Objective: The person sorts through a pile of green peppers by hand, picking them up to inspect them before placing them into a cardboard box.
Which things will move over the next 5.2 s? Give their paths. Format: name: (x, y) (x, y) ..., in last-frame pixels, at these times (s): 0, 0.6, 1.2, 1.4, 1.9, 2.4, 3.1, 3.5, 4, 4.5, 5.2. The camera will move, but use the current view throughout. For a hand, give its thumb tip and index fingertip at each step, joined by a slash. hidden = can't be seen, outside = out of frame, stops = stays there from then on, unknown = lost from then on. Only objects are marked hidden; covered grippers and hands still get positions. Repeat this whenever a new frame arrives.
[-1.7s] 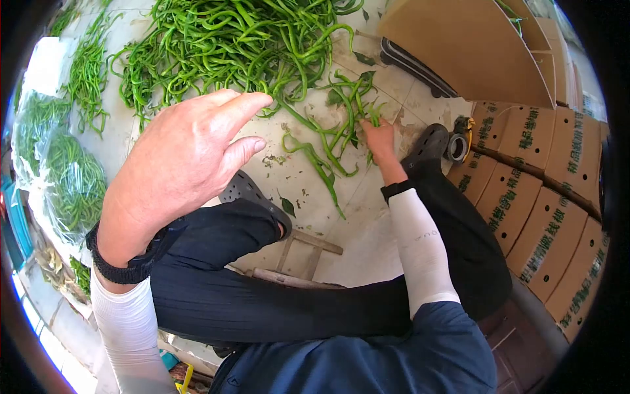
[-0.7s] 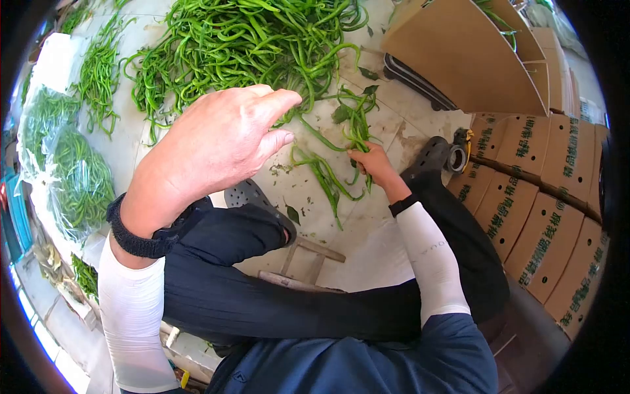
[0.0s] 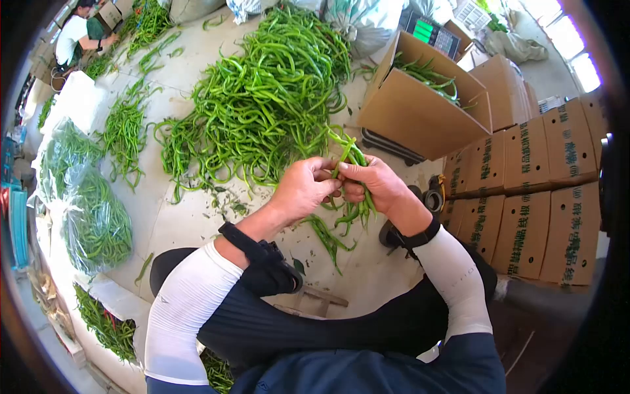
bunch of green peppers: (354, 177) (375, 162) (360, 170) (341, 166) (368, 185) (327, 185) (313, 175) (303, 197) (311, 210) (303, 218) (310, 215)
hooked green pepper: hidden hidden hidden hidden hidden hidden hidden hidden hidden (359, 198) (357, 238)
left hand: (342, 183)/(341, 170) (361, 154)/(376, 151) (339, 131)/(365, 143) (329, 123)/(355, 141) (382, 152)/(390, 157) (331, 176)/(345, 164) (325, 165)/(324, 159) (319, 189)/(315, 187) (327, 207)/(323, 207) (320, 212)/(318, 212) (331, 209)/(329, 196)
right hand: (346, 161)/(341, 165) (392, 122)/(359, 154) (385, 131)/(362, 132) (408, 115)/(389, 130) (439, 92)/(414, 97) (410, 155)/(405, 165) (363, 216)/(367, 215) (365, 202)/(366, 202) (354, 173)/(356, 165) (358, 198)/(359, 201) (352, 230)/(351, 234)

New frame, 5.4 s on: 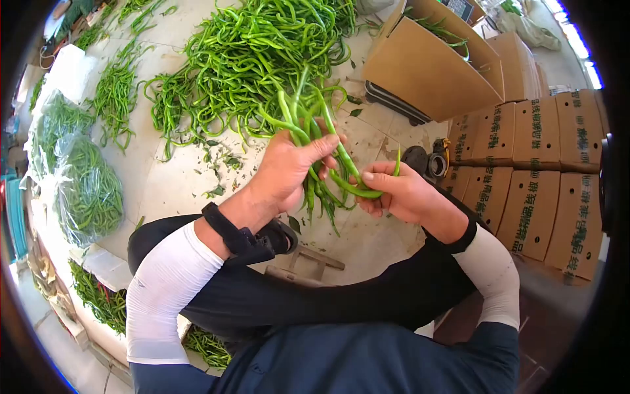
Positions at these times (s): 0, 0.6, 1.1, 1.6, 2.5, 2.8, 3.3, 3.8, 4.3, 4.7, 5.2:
bunch of green peppers: (309, 153) (332, 133) (312, 136) (257, 126) (247, 114) (276, 149) (345, 177) (305, 131) (307, 128) (320, 142) (327, 147)
hooked green pepper: (362, 192) (384, 164) hidden hidden hidden hidden hidden hidden hidden hidden hidden
long curved green pepper: hidden hidden hidden hidden (355, 184) (360, 177) (383, 165) (385, 131) (392, 144) (399, 156) (383, 164)
left hand: (334, 139)/(333, 126) (354, 150)/(353, 141) (329, 140)/(339, 115) (265, 109)/(281, 90) (263, 102)/(266, 96) (303, 143)/(298, 142) (369, 192)/(371, 177) (319, 125)/(326, 109) (325, 120)/(330, 110) (345, 146)/(346, 131) (356, 154)/(354, 134)
right hand: (363, 179)/(359, 188) (399, 127)/(385, 157) (382, 134)/(377, 139) (387, 138)/(386, 136) (348, 164)/(350, 166) (359, 154)/(369, 158) (386, 130)/(386, 142) (405, 139)/(410, 153) (434, 138)/(416, 131) (440, 137)/(424, 137) (420, 151)/(405, 146)

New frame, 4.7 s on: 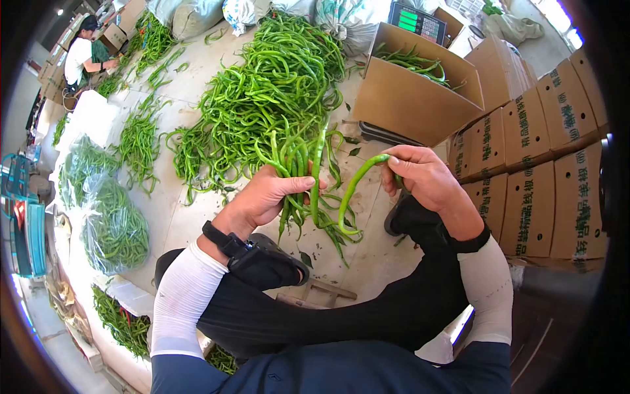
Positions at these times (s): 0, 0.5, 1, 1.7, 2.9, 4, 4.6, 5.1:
bunch of green peppers: (294, 179) (298, 182) (298, 180) (306, 196) (250, 166) (221, 152) (221, 167) (221, 164)
long curved green pepper: (354, 181) (343, 190) (339, 195) (325, 203) hidden hidden hidden hidden
handful of thin green peppers: hidden hidden hidden hidden (315, 197) (311, 204) (304, 191) (329, 213)
left hand: (311, 180)/(316, 169) (317, 185)/(320, 170) (318, 183)/(317, 169) (325, 193)/(328, 186) (266, 146)/(267, 148) (231, 135)/(235, 136) (222, 135)/(226, 140) (227, 138)/(231, 140)
right hand: (392, 159)/(379, 163) (376, 175)/(363, 173) (372, 183)/(358, 176) (355, 189)/(345, 184) (363, 185)/(375, 186) (327, 213)/(332, 210) (316, 187)/(309, 190) (350, 225)/(351, 219)

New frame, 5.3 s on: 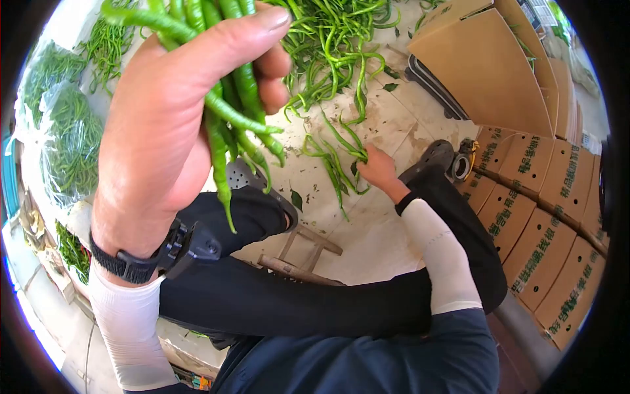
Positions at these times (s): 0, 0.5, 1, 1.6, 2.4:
bunch of green peppers: (228, 74) (257, 57) (234, 62) (278, 48) (288, 131)
handful of thin green peppers: (352, 146) (357, 141) (347, 160) (345, 179) (345, 179)
slender arched green pepper: (360, 84) (360, 84) (360, 84) (379, 62) hidden
left hand: (293, 5)/(293, 14) (309, 27)/(301, 33) (301, 41)/(292, 43) (318, 56)/(302, 52) (328, 111)/(329, 101)
right hand: (362, 166)/(366, 157) (360, 155)/(370, 142) (355, 172)/(358, 164) (364, 88)/(369, 91) (421, 152)/(414, 154)

